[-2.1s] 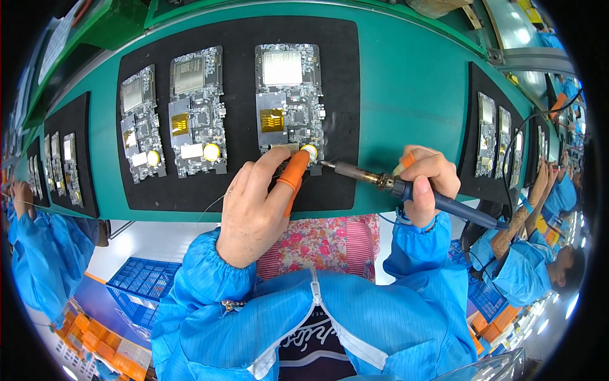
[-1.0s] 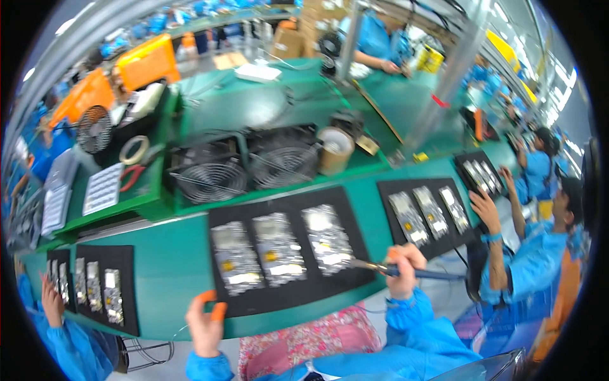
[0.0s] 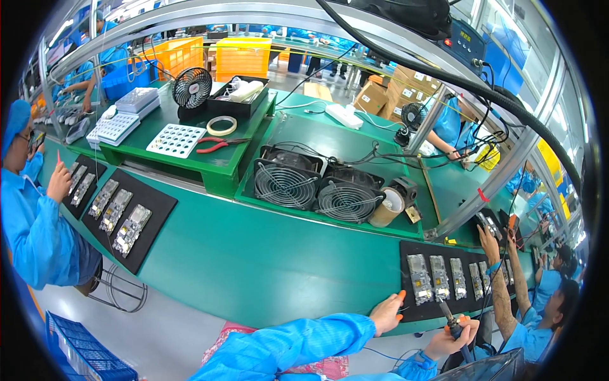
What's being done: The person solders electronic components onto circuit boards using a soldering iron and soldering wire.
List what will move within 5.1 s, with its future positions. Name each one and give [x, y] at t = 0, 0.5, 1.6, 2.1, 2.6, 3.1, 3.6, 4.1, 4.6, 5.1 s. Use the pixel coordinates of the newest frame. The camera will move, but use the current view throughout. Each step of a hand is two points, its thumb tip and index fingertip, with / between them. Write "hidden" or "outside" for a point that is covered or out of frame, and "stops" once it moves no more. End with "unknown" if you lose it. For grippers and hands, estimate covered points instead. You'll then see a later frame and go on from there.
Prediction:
soldering iron with dark blue handle: [457, 331] [437, 317] [386, 308] [400, 314] [401, 308] [374, 300] [346, 297] [338, 297] [332, 306] [326, 307]
thin solder wire: hidden hidden hidden hidden [261, 304] [238, 307] [249, 279] [242, 291] [261, 309] [266, 311]
black foam mat with three circuit boards: [125, 217] [125, 217] [149, 246] [285, 278] [304, 275] stops
left hand: [399, 314]/[402, 293] [264, 261]/[263, 246] [175, 305]/[184, 314] [349, 333]/[358, 341] [254, 302]/[258, 299] [236, 310]/[229, 298] [235, 279]/[238, 276] [236, 294]/[235, 285] [252, 318]/[247, 311] [258, 319]/[255, 313]
right hand: [470, 326]/[459, 329] [452, 312]/[443, 315] [398, 299]/[388, 303] [414, 305]/[404, 308] [412, 298]/[402, 301] [381, 289]/[374, 294] [343, 285]/[340, 290] [333, 286]/[331, 289] [330, 297]/[330, 300] [320, 299]/[323, 301]

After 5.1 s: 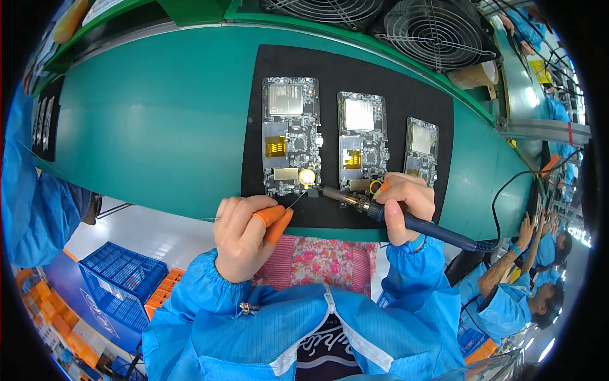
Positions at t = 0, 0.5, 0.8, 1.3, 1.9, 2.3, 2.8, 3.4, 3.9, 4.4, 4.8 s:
soldering iron with dark blue handle: [392, 215] [388, 213] [387, 213] [389, 214] [390, 216] [387, 219] [382, 218] [381, 218] [437, 218] stops
thin solder wire: [293, 203] [301, 200] [304, 196] [297, 199] [295, 203] [293, 205] [296, 198] [300, 193] [316, 199] [358, 207] [359, 203]
left hand: [281, 216]/[276, 213] [290, 212]/[287, 208] [292, 208]/[290, 203] [283, 213]/[280, 208] [284, 213]/[279, 205] [282, 219]/[276, 211] [286, 209]/[281, 203] [284, 201]/[283, 195] [291, 206]/[293, 197] [342, 216]/[340, 209] [342, 212]/[342, 205]
right hand: [385, 202]/[386, 201] [384, 201]/[386, 200] [383, 201]/[386, 201] [387, 202]/[387, 200] [390, 204]/[389, 202] [385, 209]/[387, 205] [377, 206]/[378, 203] [375, 206]/[377, 204] [448, 211]/[435, 203] [443, 213]/[435, 209] [436, 210]/[433, 211]

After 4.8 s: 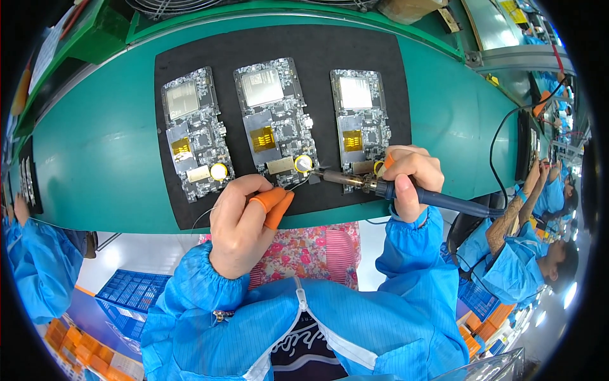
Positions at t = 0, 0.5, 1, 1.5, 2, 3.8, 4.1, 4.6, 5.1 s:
soldering iron with dark blue handle: [400, 191] [398, 191] [397, 195] [393, 196] [389, 195] [365, 206] [366, 207] [365, 210] [366, 214]
thin solder wire: [297, 186] [303, 181] [289, 190] [292, 187] [299, 179] [261, 209] [263, 207] [272, 200] [257, 207]
left hand: [283, 199]/[274, 194] [286, 194]/[283, 188] [275, 205]/[268, 197] [276, 204]/[271, 195] [285, 192]/[284, 185] [242, 223]/[236, 218] [247, 225]/[238, 217] [256, 218]/[252, 211] [243, 226]/[234, 217]
right hand: [395, 178]/[394, 178] [394, 178]/[394, 178] [396, 184]/[392, 181] [386, 184]/[386, 183] [384, 182]/[385, 183] [362, 195]/[361, 193] [361, 195]/[361, 194] [360, 196]/[362, 196] [365, 203]/[360, 198]

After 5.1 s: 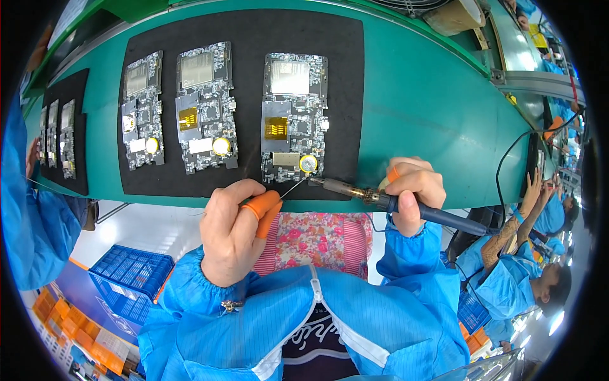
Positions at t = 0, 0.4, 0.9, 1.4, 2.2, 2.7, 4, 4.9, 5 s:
soldering iron with dark blue handle: [400, 205] [392, 205] [389, 205] [422, 191] [507, 248] [495, 215] [491, 215] [348, 184] [338, 178]
thin solder wire: [291, 189] [292, 187] [301, 181] hidden hidden hidden [345, 189] [186, 166] [197, 168]
black foam mat with three circuit boards: [237, 106] [237, 106] [237, 106] [236, 106] [459, 145] [496, 147] stops
notched black foam mat with three circuit boards: [63, 135] [63, 135] [63, 135] [63, 135] [63, 135] [63, 135] [253, 101] [299, 97] [294, 96]
left hand: [273, 206]/[268, 195] [273, 204]/[271, 195] [280, 200]/[285, 184] [125, 184]/[116, 168] [403, 194]/[398, 160] [285, 136]/[280, 108] [377, 191]/[392, 197] [173, 179]/[176, 165] [180, 178]/[181, 167]
right hand: [401, 194]/[395, 189] [388, 194]/[386, 191] [387, 192]/[384, 191] [436, 179]/[417, 177] [522, 254]/[513, 245] [512, 223]/[502, 215] [513, 213]/[498, 205] [341, 166]/[338, 162] [328, 158]/[327, 157]

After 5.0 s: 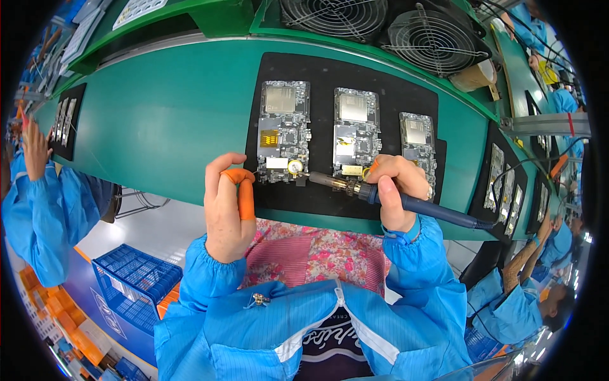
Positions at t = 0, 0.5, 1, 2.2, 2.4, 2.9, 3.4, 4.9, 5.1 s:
soldering iron with dark blue handle: [384, 196] [380, 197] [370, 200] [369, 201] [364, 201] [363, 202] [361, 202] [430, 210] [429, 210]
thin solder wire: [265, 178] [285, 184] [292, 184] [285, 192] [288, 188] [288, 186] [293, 180] [351, 193] [352, 192]
left hand: [247, 183]/[251, 174] [268, 201]/[267, 191] [277, 201]/[279, 191] [270, 201]/[267, 192] [273, 198]/[271, 188] [274, 195]/[272, 185] [283, 187]/[280, 178] [334, 202]/[336, 196] [334, 201]/[336, 194]
right hand: [379, 180]/[376, 181] [376, 182]/[375, 182] [364, 188]/[366, 185] [365, 189]/[367, 186] [359, 191]/[361, 188] [357, 190]/[359, 190] [357, 189]/[359, 190] [429, 198]/[427, 199] [429, 199]/[427, 199]

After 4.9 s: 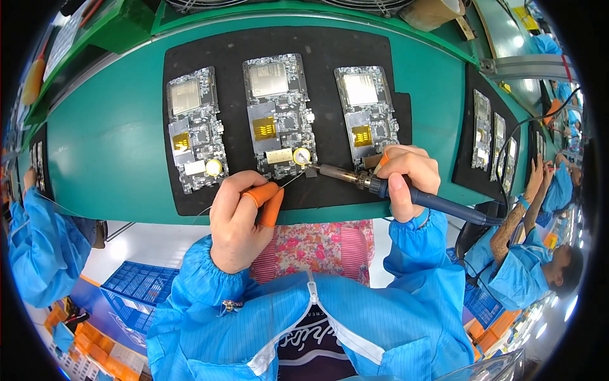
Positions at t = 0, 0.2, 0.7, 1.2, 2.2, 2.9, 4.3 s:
soldering iron with dark blue handle: [392, 190] [392, 190] [391, 190] [393, 194] [382, 194] [460, 191] [449, 193]
thin solder wire: [290, 181] [293, 179] [299, 174] [290, 181] [297, 172] [364, 187] [378, 173]
notched black foam mat with three circuit boards: [284, 117] [284, 117] [284, 117] [284, 117] [284, 117] [287, 119] [298, 119]
left hand: [274, 194]/[270, 189] [275, 193]/[271, 187] [279, 188]/[280, 181] [275, 197]/[270, 188] [281, 183]/[280, 175] [346, 194]/[350, 183] [362, 181]/[367, 176]
right hand: [389, 176]/[388, 174] [388, 177]/[388, 175] [387, 178]/[387, 178] [392, 181]/[390, 179] [376, 182]/[378, 180] [469, 181]/[452, 177] [452, 182]/[444, 183]

